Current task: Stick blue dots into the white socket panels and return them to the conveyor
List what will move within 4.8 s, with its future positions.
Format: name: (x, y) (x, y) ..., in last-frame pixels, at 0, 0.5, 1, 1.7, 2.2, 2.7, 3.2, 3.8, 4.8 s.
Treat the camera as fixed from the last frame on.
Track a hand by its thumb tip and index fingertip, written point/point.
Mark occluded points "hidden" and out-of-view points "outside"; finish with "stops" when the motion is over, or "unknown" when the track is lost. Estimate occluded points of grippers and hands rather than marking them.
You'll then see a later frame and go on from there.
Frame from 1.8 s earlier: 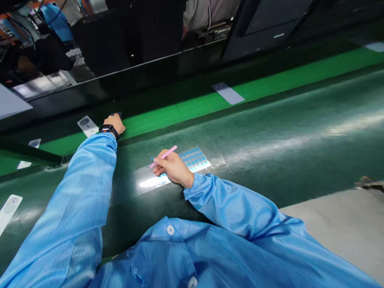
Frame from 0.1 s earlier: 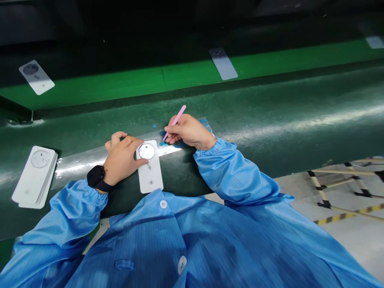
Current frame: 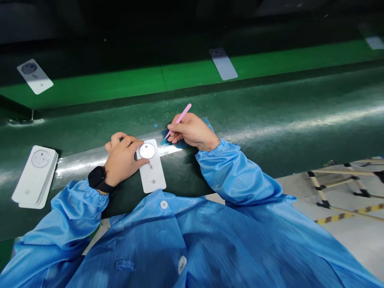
pink tweezers: (178, 122) (167, 128) (167, 129) (167, 129) (167, 131) (166, 131) (167, 133) stops
blue dot sticker: (163, 142) (154, 150) stops
left hand: (146, 159)/(145, 144) (148, 159)/(147, 145) (148, 159)/(148, 146) (147, 159)/(147, 146) (147, 159)/(151, 150) (146, 158)/(152, 154) stops
right hand: (162, 128)/(171, 129) (153, 138)/(158, 140) (155, 137)/(159, 140) (154, 138)/(159, 141) (154, 139)/(159, 140) (154, 139)/(159, 139) (155, 141)/(161, 142) (155, 143)/(160, 146) (156, 143)/(160, 145)

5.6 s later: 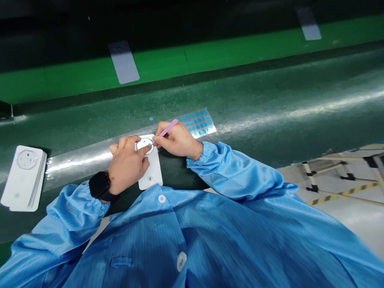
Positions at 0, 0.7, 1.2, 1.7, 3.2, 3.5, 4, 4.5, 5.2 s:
pink tweezers: (165, 130) (169, 123) (171, 114) (170, 113) (169, 122) (172, 123) (163, 119) stops
white panel with round socket: (149, 162) (148, 162) (78, 93) (4, 71) stops
white panel with round socket: (124, 62) (124, 62) (124, 62) hidden (144, 158) (146, 159) stops
blue dot sticker: (149, 145) (148, 145) (71, 74) hidden hidden hidden hidden hidden hidden
blue dot sticker: hidden hidden hidden hidden (162, 144) (162, 146) (147, 143) stops
left hand: (143, 157)/(149, 148) (146, 160)/(145, 147) (76, 90)/(63, 56) unknown
right hand: (153, 139)/(158, 141) (151, 130)/(159, 131) (156, 114)/(163, 116) (153, 116)/(161, 118) (159, 135)/(163, 134) (157, 134)/(165, 133) (145, 128)/(155, 129) (144, 126)/(153, 127) (148, 128)/(154, 130)

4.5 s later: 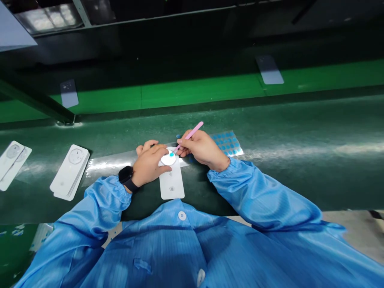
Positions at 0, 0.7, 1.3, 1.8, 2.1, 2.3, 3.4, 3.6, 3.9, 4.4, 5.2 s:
pink tweezers: (189, 136) (189, 138) (188, 138) (187, 139) (188, 138) (187, 139) (186, 140) (186, 140) (186, 140) (186, 139) (190, 148)
right hand: (171, 142)/(180, 144) (174, 143)/(180, 146) (174, 145)/(179, 148) (174, 145)/(179, 148) (174, 145)/(179, 148) (173, 145)/(179, 147) (173, 146)/(178, 148) (173, 146)/(178, 147) (173, 147)/(178, 148) (174, 147)/(179, 148) (176, 152)/(178, 155)

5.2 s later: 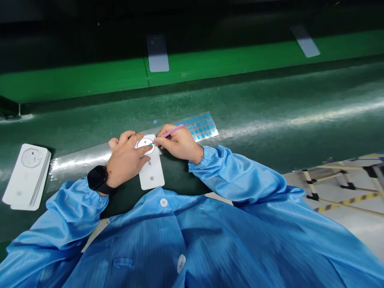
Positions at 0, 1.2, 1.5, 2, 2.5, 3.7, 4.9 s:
pink tweezers: (168, 134) (170, 136) (181, 117) (177, 117) (183, 112) (178, 117) (170, 115)
white panel with round socket: (151, 162) (150, 162) (140, 148) (70, 49) (7, 83) stops
white panel with round socket: (158, 53) (158, 53) (158, 53) (158, 53) (108, 28) (140, 154) (149, 159)
blue dot sticker: (151, 145) (151, 145) (136, 131) hidden hidden hidden hidden
left hand: (147, 156)/(151, 149) (146, 155)/(150, 150) (132, 139)/(133, 123) (119, 55)/(98, 44) (111, 46)/(105, 36) (128, 156)/(121, 154) (144, 156)/(144, 143)
right hand: (154, 140)/(157, 142) (153, 140)/(159, 141) (167, 116)/(171, 120) (164, 118)/(167, 122) (169, 112)/(171, 117) (161, 120)/(170, 121) (157, 123)/(162, 125)

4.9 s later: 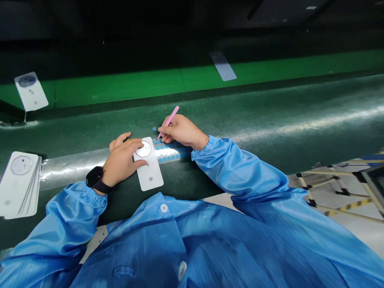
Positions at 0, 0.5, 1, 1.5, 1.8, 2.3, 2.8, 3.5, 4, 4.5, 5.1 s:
pink tweezers: (168, 122) (167, 127) (161, 127) (160, 127) (160, 127) (160, 127) (161, 128) (162, 135) stops
blue dot sticker: (156, 142) (150, 149) stops
right hand: (156, 130)/(161, 132) (151, 133)/(159, 136) (149, 135)/(154, 138) (148, 135)/(153, 138) (148, 136)/(152, 138) (149, 136)/(152, 138) (149, 136)/(154, 136) (149, 141)/(154, 143) stops

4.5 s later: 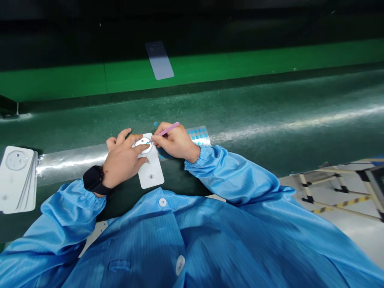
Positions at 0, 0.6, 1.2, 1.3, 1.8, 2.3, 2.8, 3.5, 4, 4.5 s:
pink tweezers: (165, 131) (163, 132) (162, 132) (163, 131) (169, 126) (164, 133) (164, 132) (168, 124) (157, 153) (158, 156)
right hand: (150, 137)/(155, 141) (150, 138)/(154, 141) (149, 138)/(155, 140) (149, 136)/(156, 137) (151, 132)/(158, 134) (152, 137)/(157, 141) (152, 137)/(156, 140) (150, 129)/(158, 129) (157, 153)/(149, 144) (155, 155)/(151, 146)

